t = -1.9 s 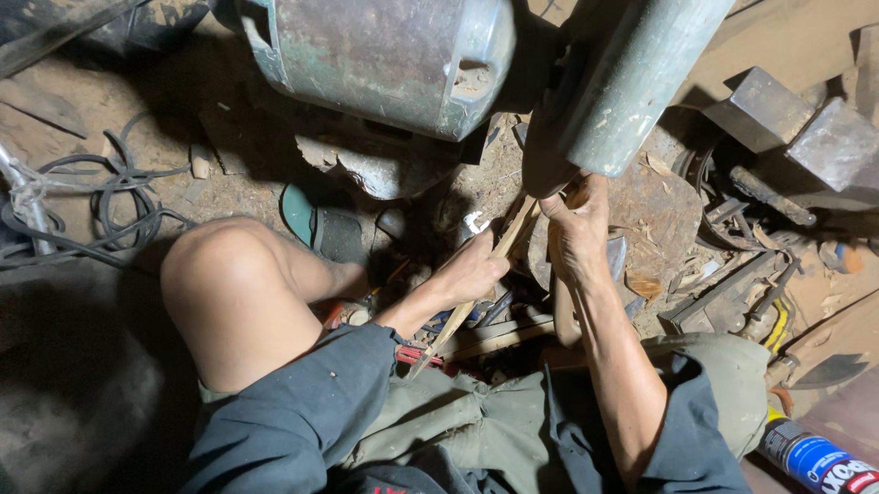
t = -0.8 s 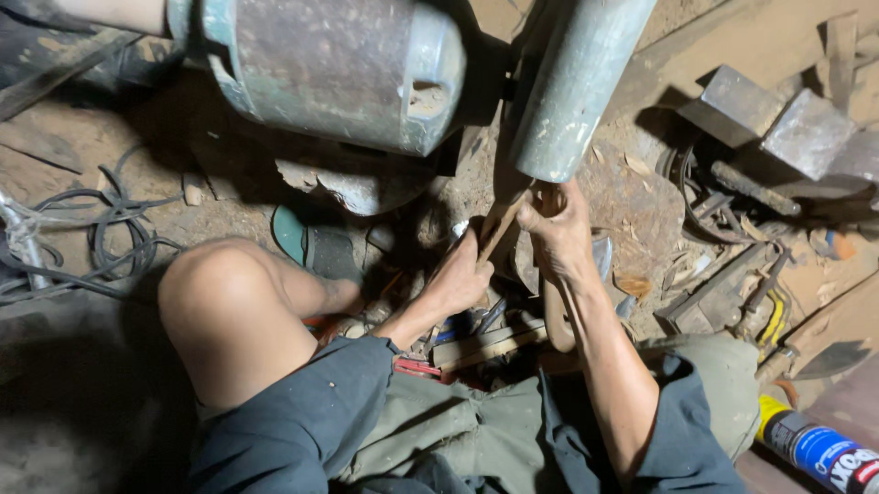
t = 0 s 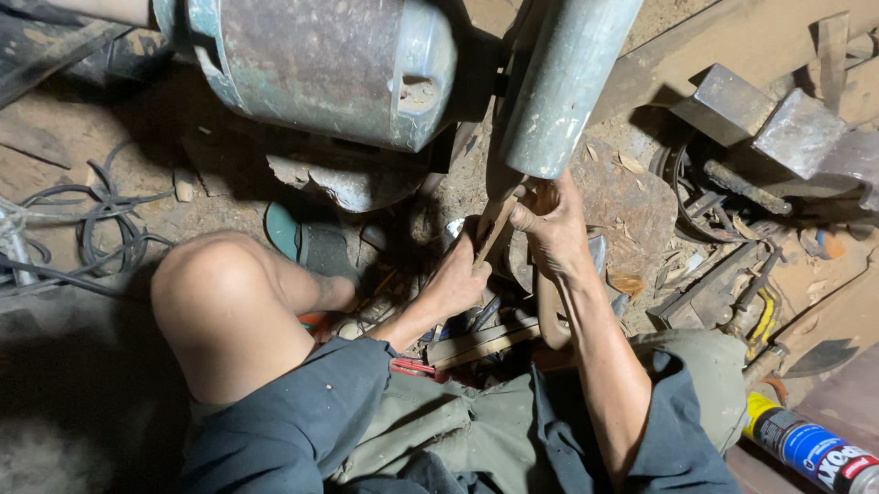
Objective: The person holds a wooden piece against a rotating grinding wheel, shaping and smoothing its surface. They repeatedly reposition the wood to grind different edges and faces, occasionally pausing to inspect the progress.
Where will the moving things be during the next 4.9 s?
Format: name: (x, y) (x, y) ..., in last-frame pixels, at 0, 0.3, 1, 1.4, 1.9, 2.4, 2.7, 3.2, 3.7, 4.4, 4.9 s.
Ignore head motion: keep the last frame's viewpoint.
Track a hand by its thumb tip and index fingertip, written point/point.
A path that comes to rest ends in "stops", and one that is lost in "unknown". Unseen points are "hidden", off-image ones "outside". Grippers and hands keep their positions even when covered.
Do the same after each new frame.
long carved wooden piece: (488, 239) (483, 244) (489, 242) (503, 249) (491, 255) (490, 251) (484, 256) (480, 260) (492, 254) (481, 258) (497, 251)
left hand: (486, 264)/(481, 240) (479, 268)/(489, 232) (483, 270)/(470, 267) (506, 275)/(474, 221) (507, 269)/(476, 216) (512, 265)/(478, 204) (508, 266)/(475, 211) (496, 278)/(472, 221) (508, 267)/(482, 212) (503, 276)/(476, 213) (512, 264)/(498, 216)
right hand: (507, 218)/(528, 154) (504, 208)/(535, 144) (507, 220)/(548, 144) (552, 221)/(551, 162) (527, 210)/(531, 164) (529, 195)/(538, 162) (517, 205)/(528, 165) (511, 215)/(525, 169) (534, 210)/(541, 176) (510, 213)/(528, 163) (540, 191)/(547, 159)

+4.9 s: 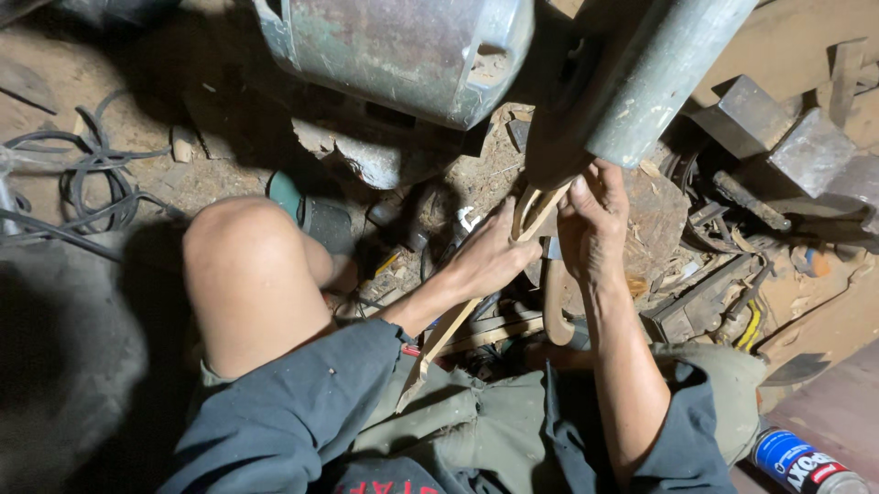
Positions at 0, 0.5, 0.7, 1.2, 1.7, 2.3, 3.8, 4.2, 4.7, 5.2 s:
long carved wooden piece: (518, 240) (507, 245) (502, 248) (494, 251) (508, 254) (493, 249) (500, 252) (527, 250) (524, 253) (512, 254)
left hand: (533, 255)/(518, 205) (524, 264)/(513, 208) (525, 267)/(490, 209) (508, 272)/(481, 221) (521, 268)/(497, 213) (506, 271)/(481, 226) (513, 271)/(490, 283) (518, 282)/(503, 214) (535, 274)/(502, 209) (530, 274)/(514, 205)
right hand: (576, 183)/(583, 150) (554, 192)/(567, 158) (548, 197)/(562, 155) (535, 204)/(552, 161) (564, 210)/(571, 185) (534, 204)/(553, 165) (529, 206)/(546, 175) (577, 258)/(616, 178) (583, 221)/(588, 169) (566, 198)/(569, 171)

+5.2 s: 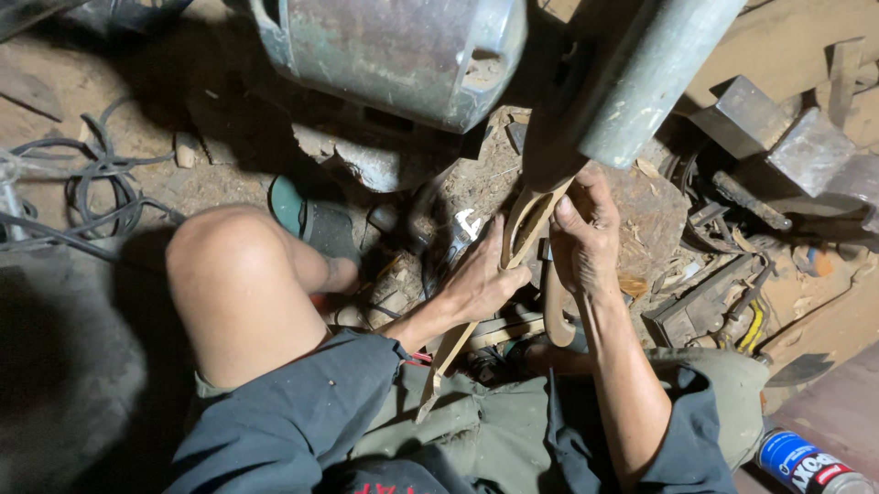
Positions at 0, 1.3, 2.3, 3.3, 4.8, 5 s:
long carved wooden piece: (510, 258) (515, 254) (539, 306) (684, 135) (533, 237) (529, 229)
left hand: (528, 278)/(511, 209) (532, 274)/(526, 208) (528, 240)/(516, 232) (524, 226)/(542, 231) (529, 274)/(521, 217) (525, 264)/(516, 205)
right hand: (561, 201)/(564, 174) (560, 203)/(574, 154) (517, 262)/(568, 200) (614, 193)/(633, 151) (578, 215)/(580, 177) (562, 195)/(576, 152)

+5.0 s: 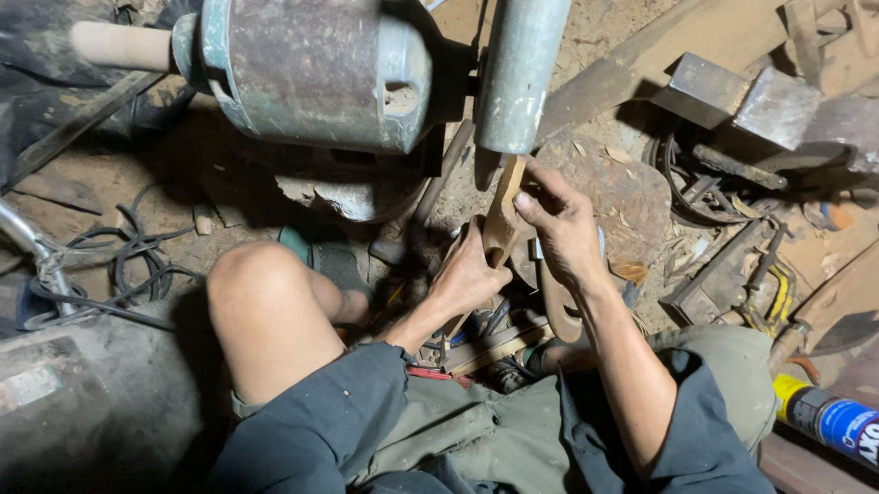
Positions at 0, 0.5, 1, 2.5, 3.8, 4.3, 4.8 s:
long carved wooden piece: (499, 236) (490, 234) (490, 236) (478, 251) (479, 240) (477, 243) (475, 247)
left hand: (504, 269)/(488, 217) (498, 259)/(466, 207) (496, 265)/(485, 253) (481, 288)/(465, 269) (474, 275)/(464, 269) (478, 277)/(469, 256) (475, 280)/(475, 263)
right hand: (515, 199)/(523, 159) (504, 178)/(507, 146) (502, 181)/(514, 145) (486, 204)/(499, 177) (490, 192)/(509, 151) (490, 201)/(509, 162) (488, 204)/(506, 176)

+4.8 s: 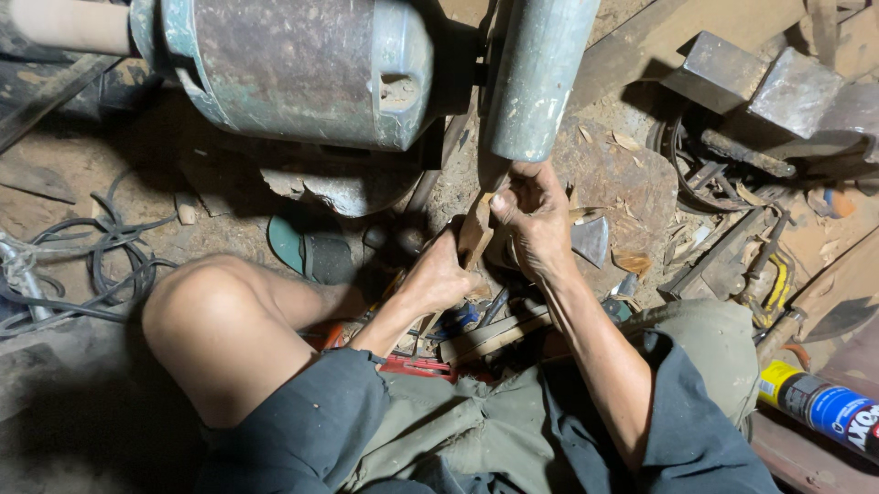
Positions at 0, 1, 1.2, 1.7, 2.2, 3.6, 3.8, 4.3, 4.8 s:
long carved wooden piece: (474, 243) (473, 252) (475, 262) (488, 248) (487, 240) (494, 243) (488, 244) (478, 252) (492, 254)
left hand: (473, 277)/(473, 259) (479, 281)/(453, 225) (477, 291)/(455, 234) (493, 295)/(478, 262) (502, 281)/(500, 265) (496, 282)/(476, 283) (487, 286)/(470, 287) (485, 295)/(482, 275) (473, 288)/(473, 235)
right hand: (490, 199)/(510, 168) (489, 227)/(499, 193) (510, 234)/(517, 199) (507, 212)/(511, 176) (496, 191)/(499, 163) (509, 181)/(513, 163) (503, 186)/(511, 162) (493, 203)/(499, 175) (528, 216)/(525, 189)

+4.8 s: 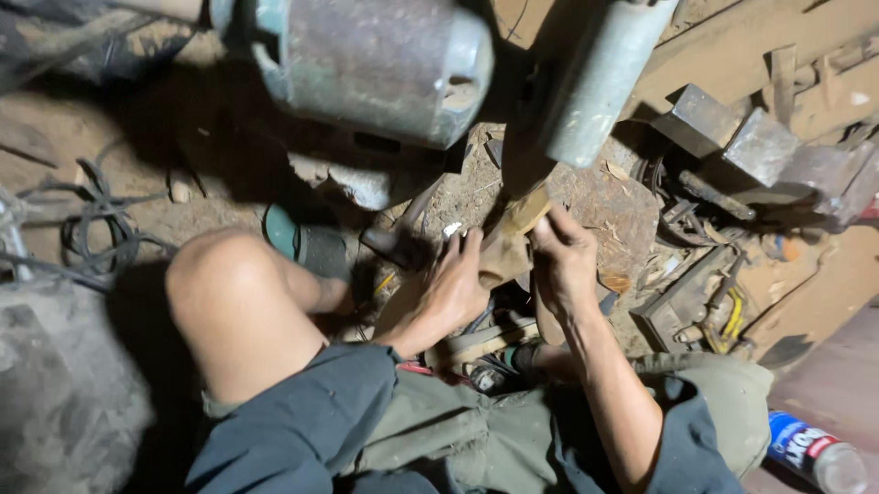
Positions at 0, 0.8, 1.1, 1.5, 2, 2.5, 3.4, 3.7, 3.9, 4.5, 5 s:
long carved wooden piece: (494, 258) (499, 231) (494, 236) (492, 240) (490, 241) (485, 247) (510, 229) (506, 232) (504, 231) (501, 238) (498, 240)
left hand: (472, 291)/(474, 239) (487, 266)/(487, 225) (481, 274)/(471, 267) (485, 276)/(470, 261) (481, 279)/(468, 266) (479, 288)/(470, 272) (516, 252)/(498, 240) (505, 257)/(497, 238) (495, 261)/(494, 240) (492, 268)/(481, 253) (486, 276)/(476, 258)
right hand: (536, 223)/(533, 199) (526, 187)/(531, 161) (517, 192)/(527, 164) (516, 194)/(526, 161) (510, 200)/(522, 167) (505, 207)/(514, 175) (539, 186)/(541, 155) (541, 182)/(542, 159) (537, 184)/(539, 160) (529, 188)/(533, 170) (523, 191)/(529, 161)

